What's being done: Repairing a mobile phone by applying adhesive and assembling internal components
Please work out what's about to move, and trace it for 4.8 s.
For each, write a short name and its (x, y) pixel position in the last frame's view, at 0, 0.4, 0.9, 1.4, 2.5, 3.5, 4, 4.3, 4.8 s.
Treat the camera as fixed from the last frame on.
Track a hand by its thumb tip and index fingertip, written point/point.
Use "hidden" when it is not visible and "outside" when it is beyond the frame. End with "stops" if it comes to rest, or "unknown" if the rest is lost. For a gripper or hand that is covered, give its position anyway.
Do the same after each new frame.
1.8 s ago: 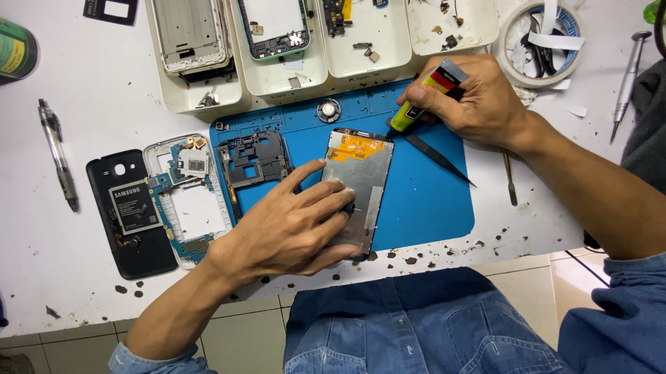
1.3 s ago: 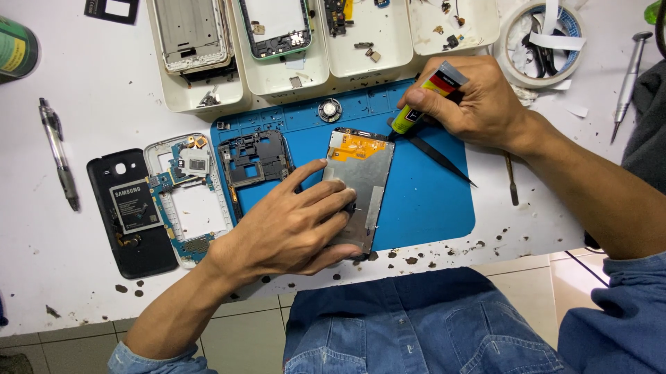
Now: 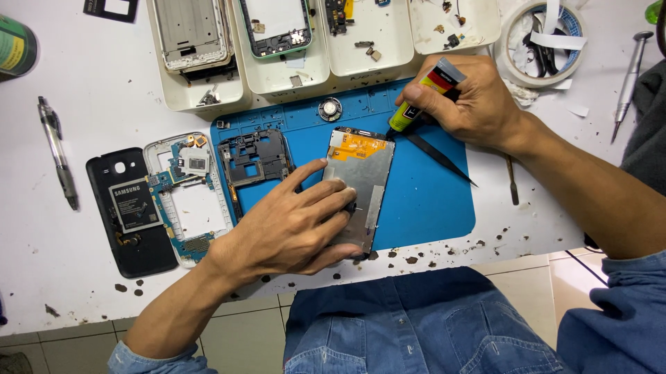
yellow adhesive tube: (425, 96) (423, 95) (424, 97) (427, 92) (420, 93) (437, 85) (418, 128) (401, 149) (395, 161)
small black tube cap: (351, 207) (351, 206) (351, 207) (352, 206) (351, 206) (321, 148) (348, 140) (354, 151) (355, 153)
phone display panel with orange flex cable: (356, 193) (356, 193) (357, 193) (357, 192) (357, 192) (348, 212) stops
left hand: (363, 255)/(342, 218) (363, 253)/(341, 218) (363, 253)/(341, 217) (364, 254)/(342, 217) (364, 254)/(342, 217) (319, 172)/(346, 164) (343, 150)/(346, 134) (347, 156)/(352, 142) (345, 158)/(353, 143)
right hand: (407, 94)/(405, 101) (407, 94)/(405, 100) (406, 95)/(406, 103) (409, 91)/(404, 100) (404, 91)/(402, 99) (446, 67)/(427, 70) (419, 144)/(401, 106) (409, 165)/(383, 131) (408, 172)/(375, 153)

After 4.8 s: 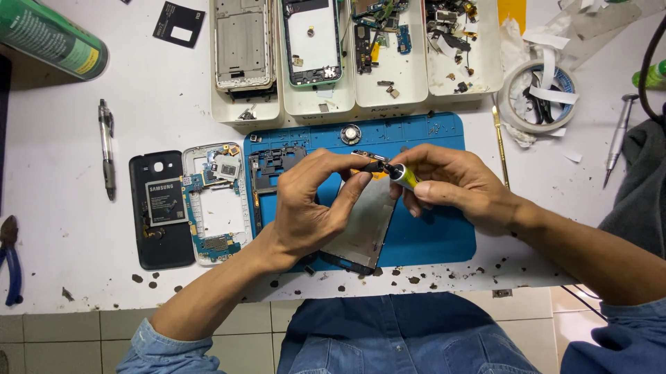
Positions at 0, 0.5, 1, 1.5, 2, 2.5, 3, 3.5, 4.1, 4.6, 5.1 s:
yellow adhesive tube: (407, 179) (406, 179) (407, 183) (411, 180) (401, 182) (398, 180) (397, 180) (396, 179) (397, 180) (436, 149) (445, 141)
small black tube cap: (375, 166) (372, 166) (365, 160) (370, 162) (374, 166) (370, 162) (367, 159) (364, 155) (361, 151) (362, 149) (364, 158)
left hand: (365, 170)/(374, 157) (365, 169)/(370, 158) (360, 164)/(362, 156) (363, 167)/(369, 154) (367, 172)/(372, 163) (363, 166)/(368, 159) (360, 163)/(364, 156) (357, 161)/(359, 154) (356, 158)/(358, 151) (352, 154)/(358, 146) (359, 163)/(361, 155)
right hand: (418, 189)/(390, 171) (420, 187)/(387, 174) (420, 189)/(385, 179) (422, 183)/(384, 173) (411, 197)/(388, 172) (409, 196)/(386, 171) (408, 195)/(386, 171) (406, 195)/(383, 168) (407, 198)/(387, 172) (441, 162)/(423, 138) (452, 153)/(430, 128)

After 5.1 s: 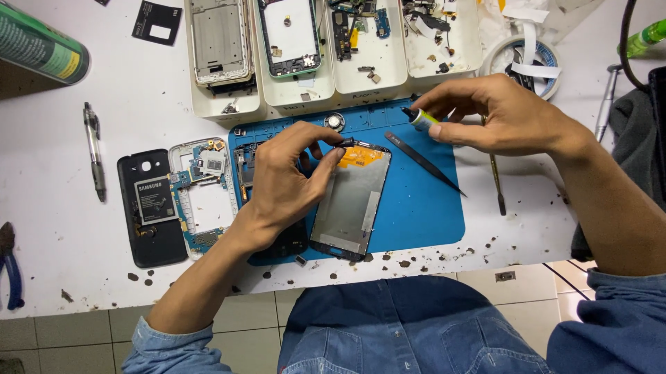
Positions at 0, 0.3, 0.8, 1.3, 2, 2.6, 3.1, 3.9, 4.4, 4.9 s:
yellow adhesive tube: (427, 122) (439, 140) (434, 130) (426, 126) (437, 135) (435, 141) (419, 68) (340, 78) (344, 82) (355, 79)
small black tube cap: (346, 143) (348, 142) (347, 143) (347, 141) (349, 143) (346, 141) (342, 139) (335, 137) (334, 135) (342, 131)
left hand: (341, 149)/(342, 141) (342, 150)/(345, 141) (339, 151)/(345, 141) (340, 149)/(344, 141) (344, 151)/(348, 142) (340, 148)/(345, 137) (337, 147)/(338, 135) (332, 144)/(330, 133) (331, 143)/(329, 133) (333, 137)/(335, 137)
right hand: (434, 134)/(412, 109) (437, 137)/(416, 118) (445, 119)/(417, 108) (425, 143)/(404, 121) (426, 144)/(419, 129) (428, 135)/(419, 121) (427, 51)/(416, 24) (341, 81)/(339, 72) (341, 91)/(342, 72) (345, 144)/(333, 120)

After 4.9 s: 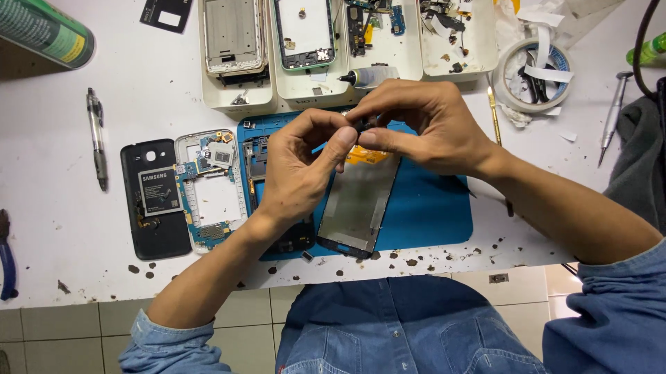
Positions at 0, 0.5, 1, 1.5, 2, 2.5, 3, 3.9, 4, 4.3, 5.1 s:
small black tube cap: (360, 127) (419, 126) (416, 186) (389, 205) (389, 206) (390, 206) (389, 208) (397, 202) (398, 197) (429, 132) (397, 139)
phone display panel with orange flex cable: (359, 199) (359, 199) (365, 194) (360, 195) (359, 196) (363, 198) (363, 198) (367, 206) (368, 207) (373, 203) (375, 200)
left hand: (351, 133)/(351, 133) (374, 196)/(341, 150) (360, 190)/(341, 138) (355, 172)/(336, 140) (320, 125)/(318, 131) (328, 128)/(329, 141) (364, 165)/(344, 148) (361, 186)/(345, 140) (365, 189)/(343, 133) (364, 186)/(347, 141) (373, 186)/(368, 159)
right hand: (362, 140)/(351, 115) (420, 143)/(418, 123) (423, 202)/(398, 181) (391, 206)/(389, 199) (390, 213)/(382, 200) (393, 213)/(381, 198) (390, 216)/(380, 200) (399, 215)/(387, 197) (400, 209)/(387, 192) (427, 150)/(423, 129) (404, 139)/(386, 129)

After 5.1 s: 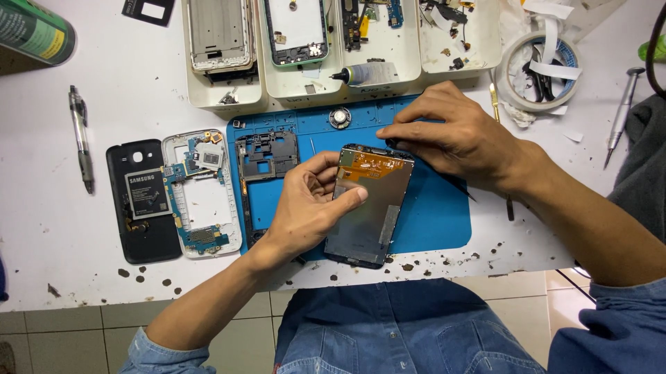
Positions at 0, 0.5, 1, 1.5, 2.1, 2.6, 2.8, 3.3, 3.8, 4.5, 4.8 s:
small black tube cap: (392, 142) (390, 145) (391, 145) (392, 146) (408, 132) (407, 139) (400, 141) (399, 146) (417, 108) (422, 107) (423, 106)
phone display panel with orange flex cable: (368, 206) (369, 206) (370, 207) (369, 208) (368, 207) (368, 206) (368, 206) (366, 203) (357, 197) (347, 200) (348, 199)
left hand: (367, 192)/(362, 163) (368, 193)/(361, 165) (368, 194)/(362, 164) (368, 194)/(364, 164) (365, 192)/(361, 163) (366, 192)/(360, 163) (363, 193)/(360, 161) (359, 190)/(356, 157) (350, 183)/(336, 141) (353, 185)/(315, 103) (357, 184)/(320, 89)
right hand: (400, 142)/(381, 132) (399, 144)/(379, 134) (400, 143)/(380, 137) (399, 146)/(383, 137) (419, 135)/(404, 120) (413, 149)/(410, 130) (401, 143)/(396, 138) (398, 146)/(392, 146) (422, 107)/(411, 95) (426, 118)/(418, 97) (426, 118)/(418, 97)

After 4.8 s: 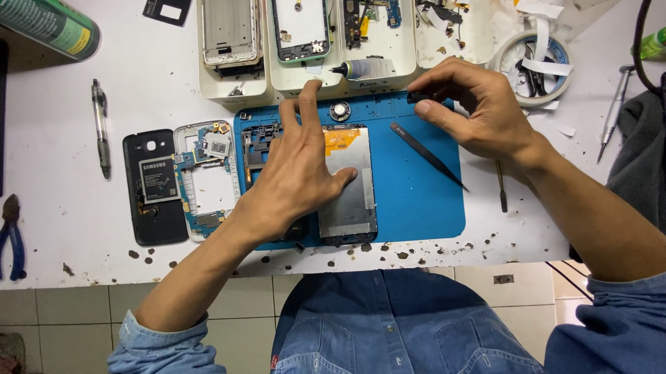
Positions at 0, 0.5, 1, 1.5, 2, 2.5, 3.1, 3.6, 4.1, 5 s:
yellow adhesive tube: (363, 69) (363, 69) (363, 69) (363, 69) (360, 47) (358, 131) (335, 117) stops
small black tube cap: (416, 98) (410, 100) (413, 92) (421, 82) (432, 81) (400, 52) (366, 88) (360, 95) stops
left hand: (355, 172)/(320, 81) (365, 166)/(336, 89) (344, 119)/(315, 65) (353, 85)/(360, 32) (352, 62)/(337, 25) (364, 132)/(339, 78) (336, 125)/(352, 108) (342, 126)/(358, 118) stops
right hand: (420, 108)/(412, 88) (413, 109)/(406, 89) (417, 105)/(411, 84) (422, 95)/(418, 74) (438, 86)/(433, 74) (403, 70)/(401, 35) (378, 81)/(372, 64) (367, 92)/(369, 74) (364, 100)/(367, 78) (362, 97)/(365, 78)

